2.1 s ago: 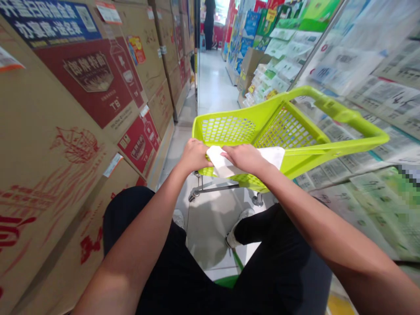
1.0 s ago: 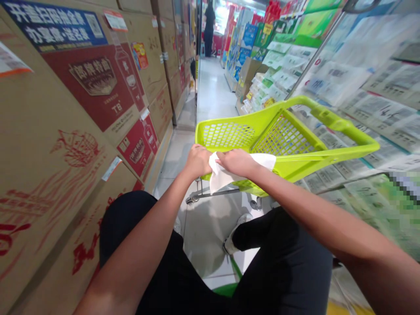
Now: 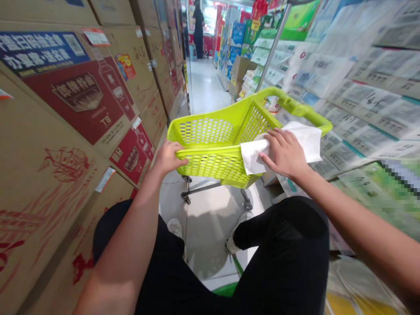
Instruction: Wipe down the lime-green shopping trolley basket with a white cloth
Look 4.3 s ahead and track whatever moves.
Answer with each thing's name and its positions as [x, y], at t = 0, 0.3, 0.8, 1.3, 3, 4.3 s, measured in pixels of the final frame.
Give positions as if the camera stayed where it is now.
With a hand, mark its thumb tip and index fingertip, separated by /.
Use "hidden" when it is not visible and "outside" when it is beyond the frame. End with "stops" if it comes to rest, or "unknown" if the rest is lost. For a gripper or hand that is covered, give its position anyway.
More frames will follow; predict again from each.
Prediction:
white cloth: [279, 149] [292, 143] [291, 140] [249, 157] [239, 182] [224, 181]
left hand: [187, 159]/[184, 153] [185, 159]/[182, 153] [189, 160]/[184, 155] [212, 182]/[207, 170] [205, 166]/[208, 159] [200, 150]/[196, 152]
right hand: [264, 152]/[267, 135] [293, 131]/[294, 127] [284, 129]/[286, 126] [235, 154]/[237, 149] [214, 182]/[212, 171] [200, 179]/[210, 176]

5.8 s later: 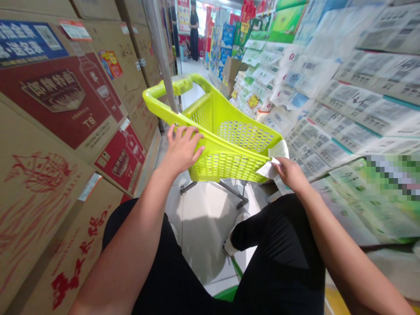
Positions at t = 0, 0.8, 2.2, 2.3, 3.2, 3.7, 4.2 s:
lime-green shopping trolley: [217, 140] [214, 139] [211, 145] [212, 146] [207, 147] [206, 141] [208, 145]
white cloth: [274, 161] [240, 158] [263, 171] [265, 172] [256, 172] [221, 159] [248, 170]
left hand: [203, 149]/[205, 138] [195, 149]/[202, 137] [197, 145]/[193, 136] [199, 146]/[196, 138] [194, 147]/[192, 138] [194, 147]/[191, 137] [201, 149]/[197, 142]
right hand: [273, 165]/[270, 161] [223, 150]/[226, 148] [262, 156]/[265, 166] [263, 156]/[266, 167] [255, 157]/[261, 169] [218, 144]/[225, 158] [240, 149]/[245, 160]

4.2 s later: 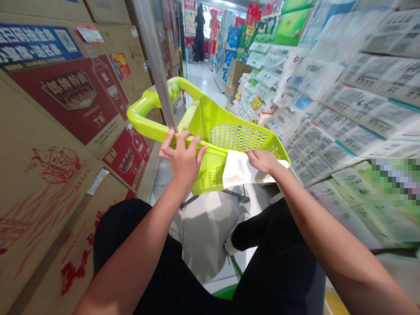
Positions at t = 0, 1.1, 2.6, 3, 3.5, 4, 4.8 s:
lime-green shopping trolley: [211, 143] [215, 139] [204, 141] [208, 138] [209, 137] [208, 141] [210, 131]
white cloth: [249, 169] [227, 160] [235, 166] [212, 162] [210, 161] [255, 170] [222, 177]
left hand: [204, 147]/[201, 140] [207, 149]/[207, 141] [182, 138]/[183, 129] [187, 139]/[187, 129] [191, 142]/[186, 130] [192, 136]/[188, 124] [203, 140]/[199, 129]
right hand: [242, 148]/[247, 159] [219, 141]/[223, 154] [221, 145]/[229, 159] [202, 138]/[210, 155] [199, 134]/[203, 154] [244, 153]/[252, 165] [234, 177]/[232, 165]

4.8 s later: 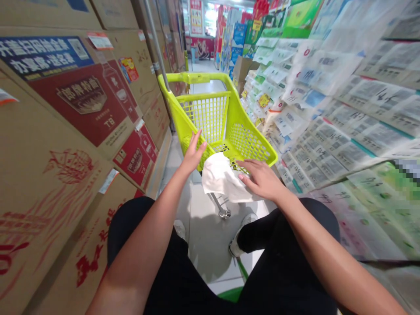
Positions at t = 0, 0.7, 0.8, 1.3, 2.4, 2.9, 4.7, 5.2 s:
lime-green shopping trolley: [213, 133] [206, 133] [206, 133] [206, 133] [199, 141] [202, 141] [206, 140] [205, 141]
white cloth: [226, 179] [195, 174] [193, 170] [214, 168] [227, 177] [225, 180] [230, 180] [226, 184]
left hand: [207, 142]/[203, 130] [191, 156]/[192, 155] [189, 151]/[188, 151] [180, 147]/[172, 137] [185, 156]/[182, 143] [186, 157]/[185, 142] [191, 159]/[180, 136] [193, 159]/[179, 140]
right hand: [238, 179]/[237, 167] [211, 175]/[212, 178] [210, 174]/[211, 176] [244, 142]/[244, 137] [204, 186]/[211, 182] [205, 185]/[214, 181] [211, 187]/[218, 184] [202, 191]/[210, 186]

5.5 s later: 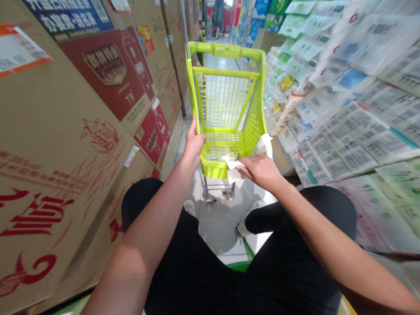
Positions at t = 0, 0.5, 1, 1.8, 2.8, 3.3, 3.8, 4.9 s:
lime-green shopping trolley: [226, 119] [224, 118] [231, 120] hidden [249, 128] stops
white cloth: [249, 161] [245, 161] [241, 168] [222, 163] [278, 145] [265, 152] [266, 150] [276, 146]
right hand: [234, 169]/[240, 167] [238, 165]/[236, 158] [213, 170]/[214, 165] [246, 156]/[239, 152] [252, 147]/[252, 147] [241, 155]/[245, 158] [242, 152]/[245, 156] [254, 144]/[251, 146]

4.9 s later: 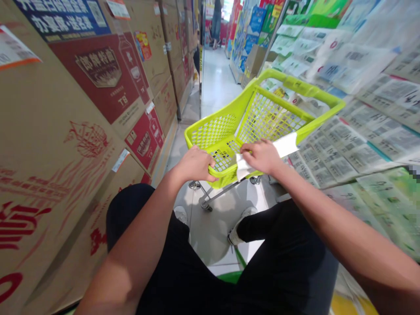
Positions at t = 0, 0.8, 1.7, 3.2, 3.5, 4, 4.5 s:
white cloth: [268, 154] [275, 145] [255, 160] [288, 140] [279, 144] [291, 144] [287, 140]
left hand: [217, 178]/[207, 172] [217, 176]/[209, 168] [223, 177]/[211, 171] [209, 157]/[198, 153] [213, 160]/[199, 155] [210, 161]/[198, 158] [220, 159]/[212, 156]
right hand: [247, 152]/[244, 153] [251, 149]/[248, 150] [228, 162]/[232, 156] [259, 139]/[262, 140] [237, 145]/[240, 148] [270, 137]/[270, 138] [265, 137]/[266, 139]

